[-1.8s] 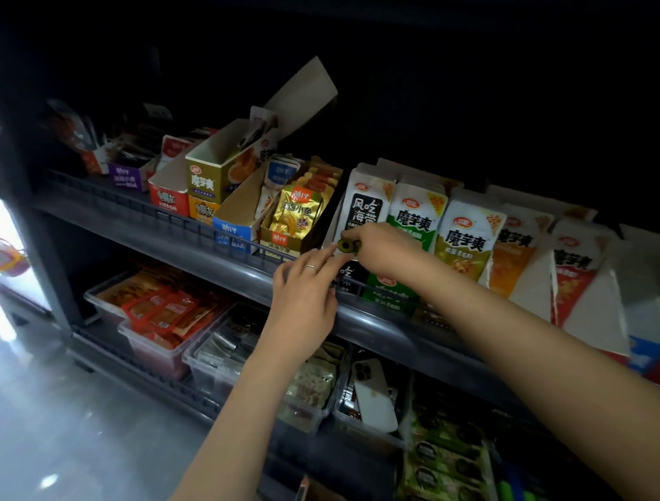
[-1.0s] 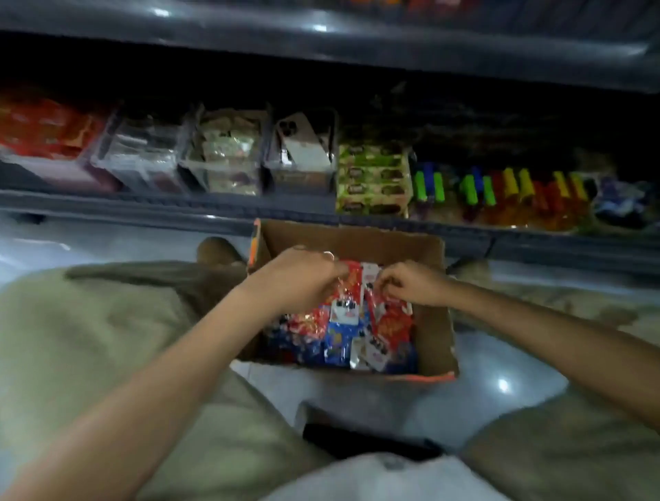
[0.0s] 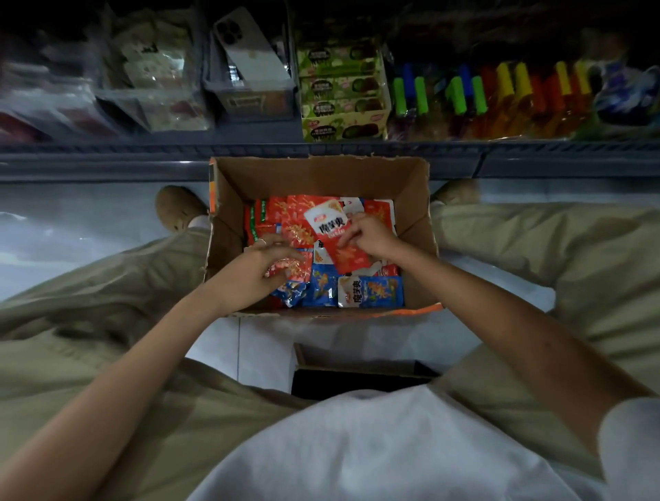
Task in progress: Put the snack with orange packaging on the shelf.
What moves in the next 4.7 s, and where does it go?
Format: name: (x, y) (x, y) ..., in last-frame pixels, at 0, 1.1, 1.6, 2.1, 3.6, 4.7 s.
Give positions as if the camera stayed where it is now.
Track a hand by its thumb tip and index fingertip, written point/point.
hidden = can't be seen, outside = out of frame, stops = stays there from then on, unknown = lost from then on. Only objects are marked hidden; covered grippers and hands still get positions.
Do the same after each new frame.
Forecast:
red konjac snack packet: (338, 236) (279, 247) (272, 230) (258, 142) hidden outside
red konjac snack packet: (379, 217) (375, 235) (355, 239) (274, 170) outside outside
left hand: (288, 272)/(305, 258) (284, 256)/(287, 231) (283, 256)/(282, 218) (282, 188)/(275, 137) outside outside
right hand: (349, 241)/(340, 240) (360, 283)/(360, 261) (328, 252)/(324, 255) (302, 178)/(279, 150) unknown

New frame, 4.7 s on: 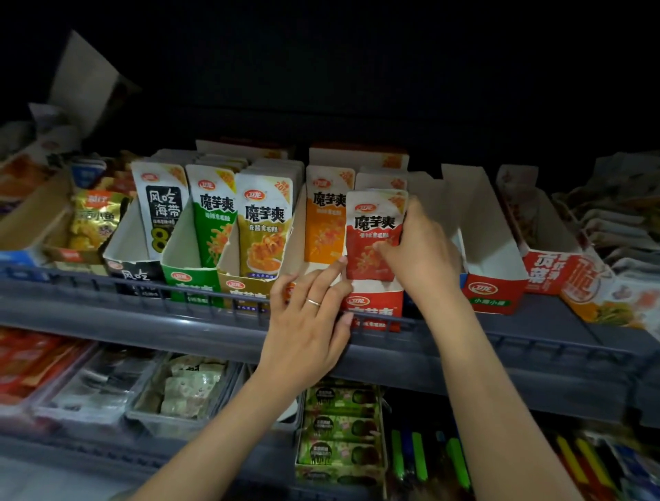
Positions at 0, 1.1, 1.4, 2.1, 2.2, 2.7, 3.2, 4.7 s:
red konjac snack packet: (372, 236) (374, 224) (379, 223) (372, 261) (374, 238) (372, 227) (374, 227) hidden
red konjac snack packet: (378, 233) (379, 222) (384, 221) (376, 248) (378, 235) hidden hidden hidden
left hand: (346, 306)/(344, 280) (349, 305)/(348, 281) (349, 305)/(347, 281) (339, 331)/(354, 285) (335, 337)/(353, 289) (344, 327)/(359, 297) (346, 329)/(358, 302) outside
right hand: (378, 235)/(399, 200) (381, 243)/(371, 225) (374, 255)/(357, 230) (382, 275)/(371, 243) (374, 262)/(375, 223) (372, 246)/(374, 193) (372, 246)/(373, 195) outside

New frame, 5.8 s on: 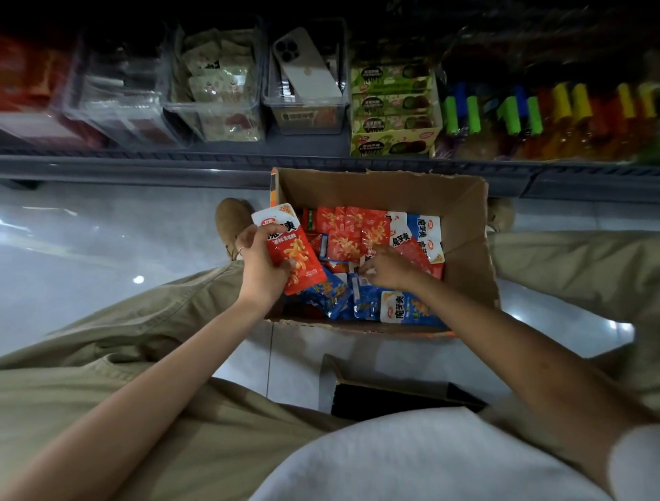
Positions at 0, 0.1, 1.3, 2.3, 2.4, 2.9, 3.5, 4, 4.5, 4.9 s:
red konjac snack packet: (291, 249) (285, 247) (312, 219) outside outside hidden outside outside outside outside
red konjac snack packet: (397, 261) (389, 268) (312, 243) outside outside hidden outside outside outside hidden
left hand: (290, 259)/(287, 221) (286, 261)/(282, 226) (310, 241)/(313, 217) outside outside outside outside outside outside outside
right hand: (368, 276)/(358, 268) (380, 293)/(361, 276) (347, 230)/(325, 211) outside outside unknown

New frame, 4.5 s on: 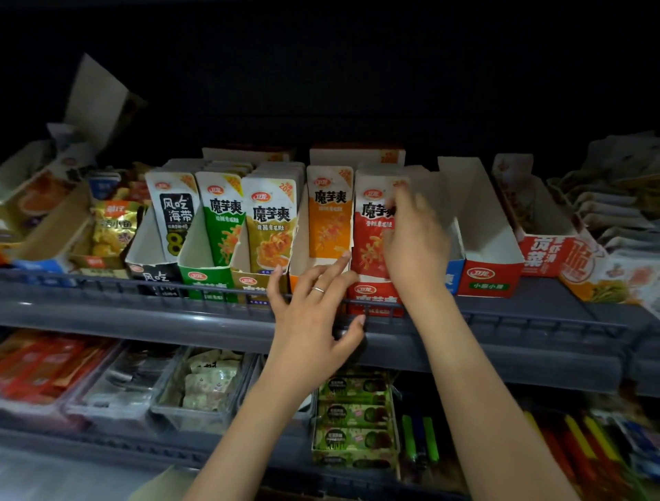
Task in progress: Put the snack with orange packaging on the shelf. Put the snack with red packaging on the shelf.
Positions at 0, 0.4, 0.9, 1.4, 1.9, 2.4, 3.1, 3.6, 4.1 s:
left hand: (363, 313)/(357, 276) (361, 312)/(355, 275) (347, 310)/(354, 277) (325, 384)/(330, 382) outside outside outside outside outside
right hand: (392, 222)/(394, 191) (386, 235)/(374, 217) (382, 242)/(369, 223) (384, 320)/(377, 335) outside outside outside outside outside

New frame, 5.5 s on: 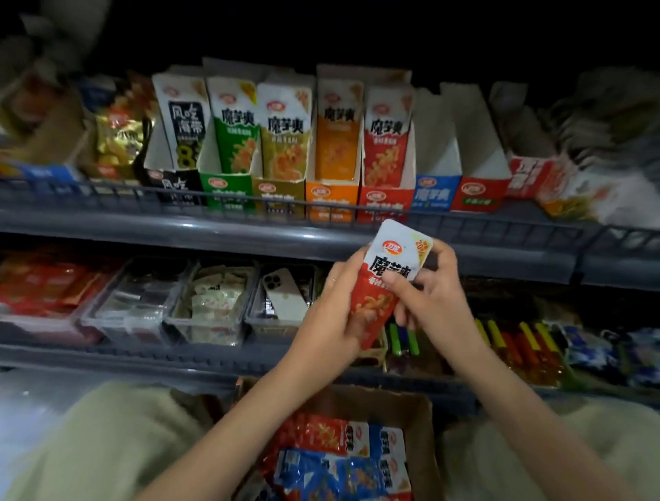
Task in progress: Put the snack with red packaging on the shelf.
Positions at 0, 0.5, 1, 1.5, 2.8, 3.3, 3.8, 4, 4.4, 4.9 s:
red konjac snack packet: (387, 279) (450, 132) (388, 146) (391, 143) (389, 135) (391, 140) stops
red konjac snack packet: (390, 282) (450, 139) (391, 145) (393, 142) (393, 130) hidden hidden hidden hidden hidden
left hand: (375, 304)/(383, 242) (369, 219)/(357, 164) (362, 213)/(366, 187) (366, 218)/(367, 187) (362, 229)/(364, 189) (356, 229)/(369, 206) (291, 379)/(293, 377) (232, 437)/(245, 431) (220, 446)/(232, 440) (221, 449)/(237, 440)
right hand: (383, 271)/(413, 239) (443, 140)/(466, 125) (385, 153)/(393, 137) (404, 143)/(434, 103) (380, 157)/(371, 130) (394, 173)/(379, 184) (336, 356)/(328, 369) (351, 442)/(342, 452) outside/(328, 448) (343, 462)/(332, 429)

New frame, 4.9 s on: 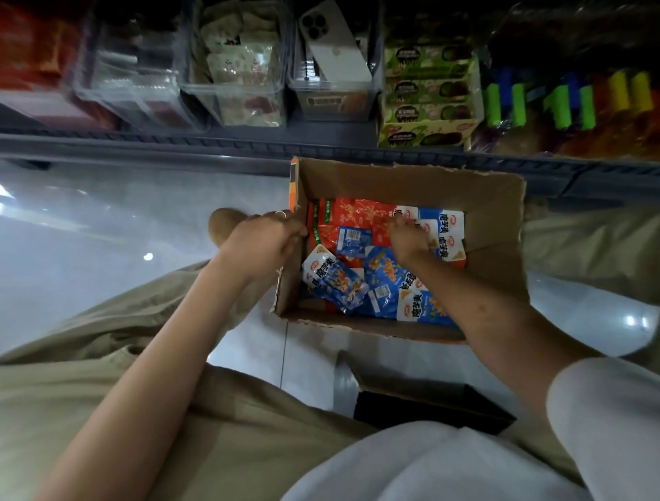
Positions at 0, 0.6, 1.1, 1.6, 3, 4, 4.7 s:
red konjac snack packet: (379, 219) (343, 235) (314, 235) (311, 235) outside hidden hidden
red konjac snack packet: hidden (383, 215) (383, 215) (400, 239) outside hidden outside
left hand: (297, 227)/(309, 220) (337, 225)/(331, 214) (308, 249)/(316, 226) (306, 244)/(314, 226) outside unknown
right hand: (407, 240)/(395, 213) (354, 240)/(354, 239) (369, 249)/(371, 235) (413, 286)/(391, 245) outside unknown

